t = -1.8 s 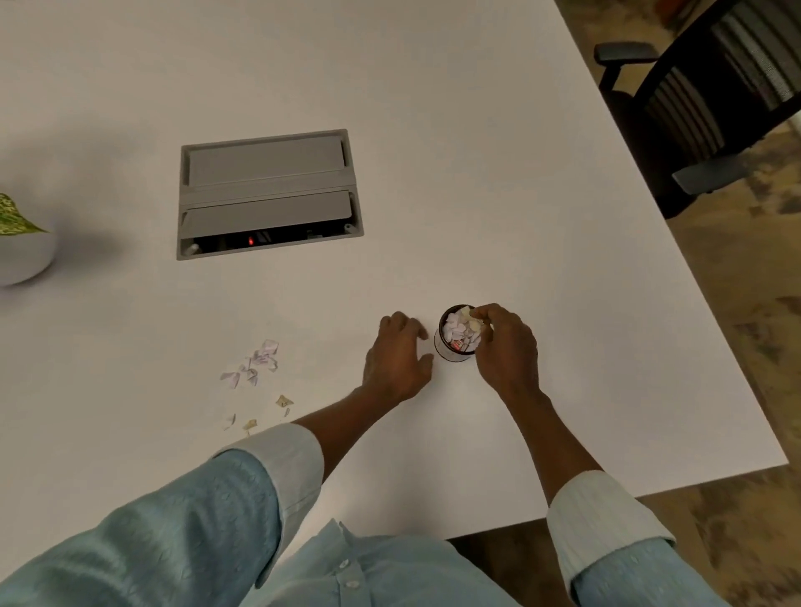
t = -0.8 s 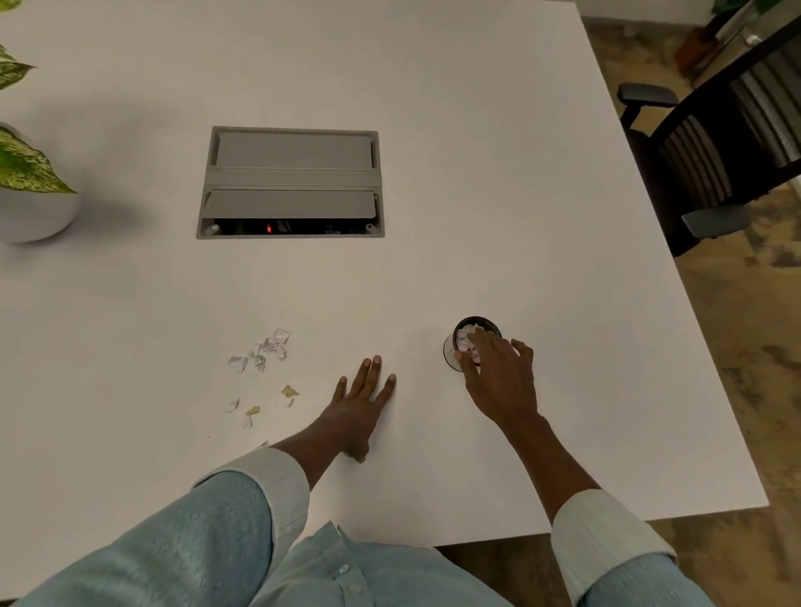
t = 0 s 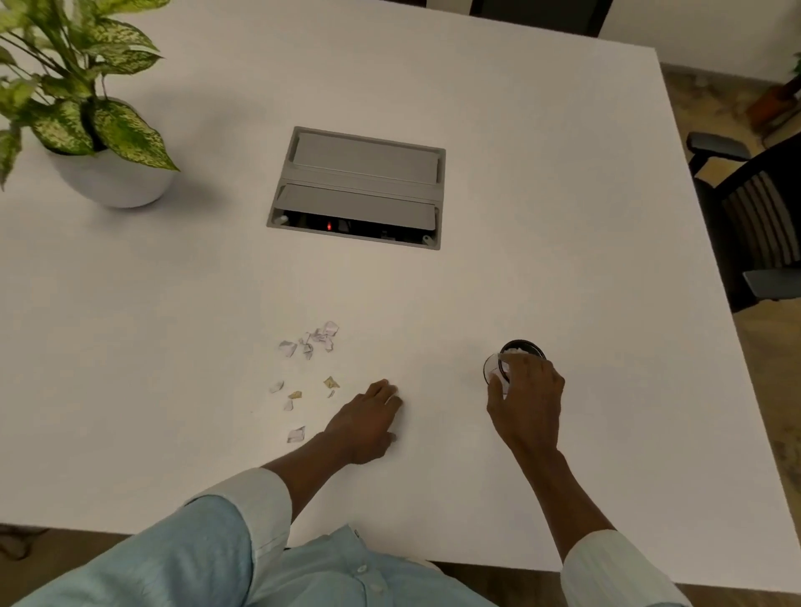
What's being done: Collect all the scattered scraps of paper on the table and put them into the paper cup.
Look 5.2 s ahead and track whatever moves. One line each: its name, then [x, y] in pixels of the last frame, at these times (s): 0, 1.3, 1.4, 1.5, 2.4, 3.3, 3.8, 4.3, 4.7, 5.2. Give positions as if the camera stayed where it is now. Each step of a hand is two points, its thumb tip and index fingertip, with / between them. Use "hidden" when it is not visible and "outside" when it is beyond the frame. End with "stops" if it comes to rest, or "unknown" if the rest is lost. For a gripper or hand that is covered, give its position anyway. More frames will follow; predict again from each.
bunch of white and purple paper scraps: [310, 340] hidden hidden hidden [470, 357] hidden hidden hidden hidden hidden
bunch of small yellow and white paper scraps: [298, 395] [298, 395] [298, 395] [298, 395] [298, 395] [298, 395] [298, 395] [315, 387] [299, 402] [278, 423]
left hand: [392, 431]/[397, 395] [302, 351]/[304, 340] [302, 349]/[308, 347] [302, 354]/[310, 357] [452, 358]/[454, 353] [480, 342]/[475, 343] [287, 400]/[271, 387] [289, 400]/[289, 383] [274, 418]/[284, 411] [268, 418]/[267, 417]
right hand: [498, 381]/[504, 363] [323, 347]/[313, 330] [328, 346]/[321, 340] [334, 348]/[328, 348] [475, 361]/[478, 359] [519, 344]/[510, 334] [366, 397]/[365, 372] [329, 400]/[320, 378] [336, 402]/[330, 402] [332, 422]/[323, 419]

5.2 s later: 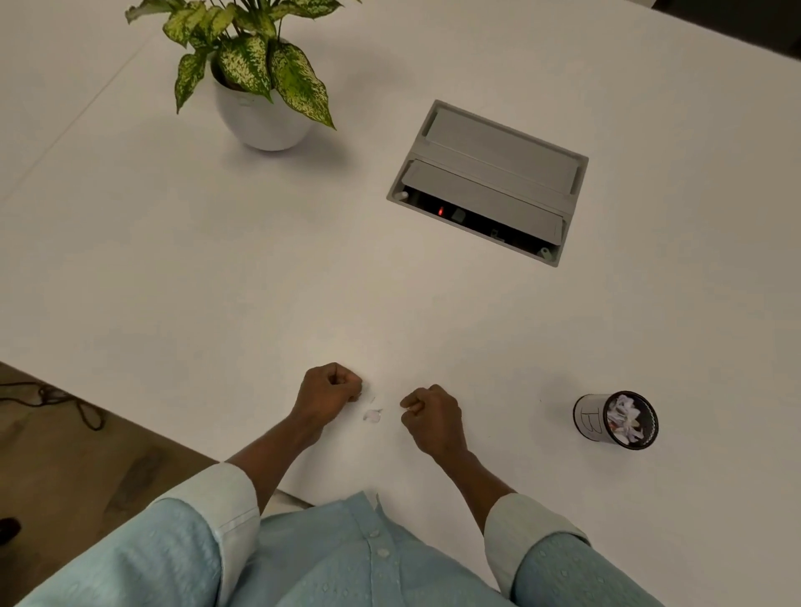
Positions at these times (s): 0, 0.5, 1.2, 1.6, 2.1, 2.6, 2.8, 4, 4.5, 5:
bunch of small yellow and white paper scraps: [368, 403] [323, 408] [326, 419] [307, 426] [292, 429] [307, 429] [313, 429] [457, 415] [537, 449] [608, 478]
left hand: [355, 393]/[354, 392] [328, 408]/[337, 391] [325, 395]/[341, 401] [314, 402]/[334, 405] [297, 403]/[320, 410] [316, 411]/[334, 414] [321, 412]/[339, 415] [474, 394]/[484, 420] unknown
right hand: [413, 415]/[404, 409] [368, 421]/[370, 411] [334, 414]/[335, 406] [385, 392]/[379, 384] [370, 403]/[360, 401] [390, 422]/[384, 423] [390, 429]/[386, 423] [463, 386]/[436, 373] unknown

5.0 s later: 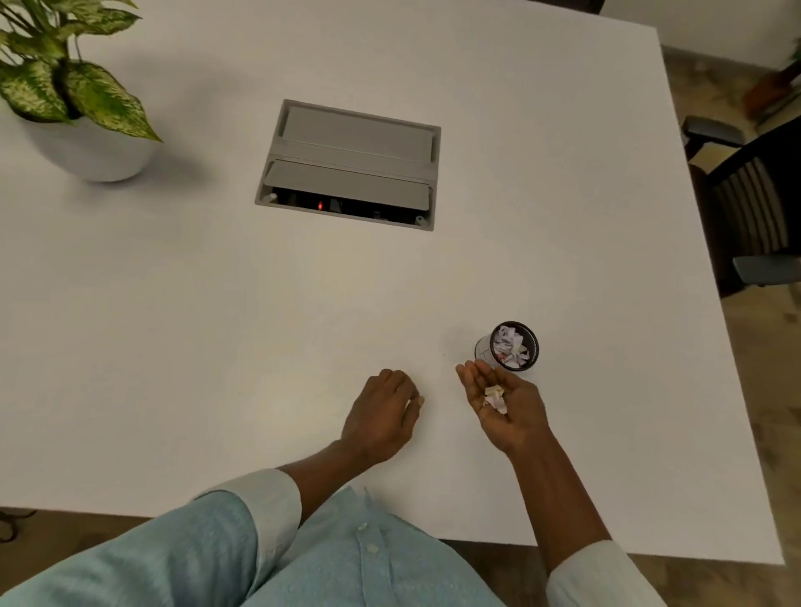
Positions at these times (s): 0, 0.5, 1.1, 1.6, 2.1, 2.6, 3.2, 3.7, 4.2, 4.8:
bunch of small yellow and white paper scraps: [496, 399] [523, 345] [507, 342] [506, 343] [509, 339] stops
left hand: [417, 396]/[411, 400] [406, 436]/[406, 373] stops
right hand: [486, 368]/[469, 365] [533, 338]/[528, 344] [517, 340]/[510, 334] [520, 366]/[509, 344] [506, 338]/[497, 328] [475, 344]/[465, 346] [468, 342]/[455, 339] [517, 334]/[514, 332] [518, 372]/[504, 341] [515, 372]/[505, 346]

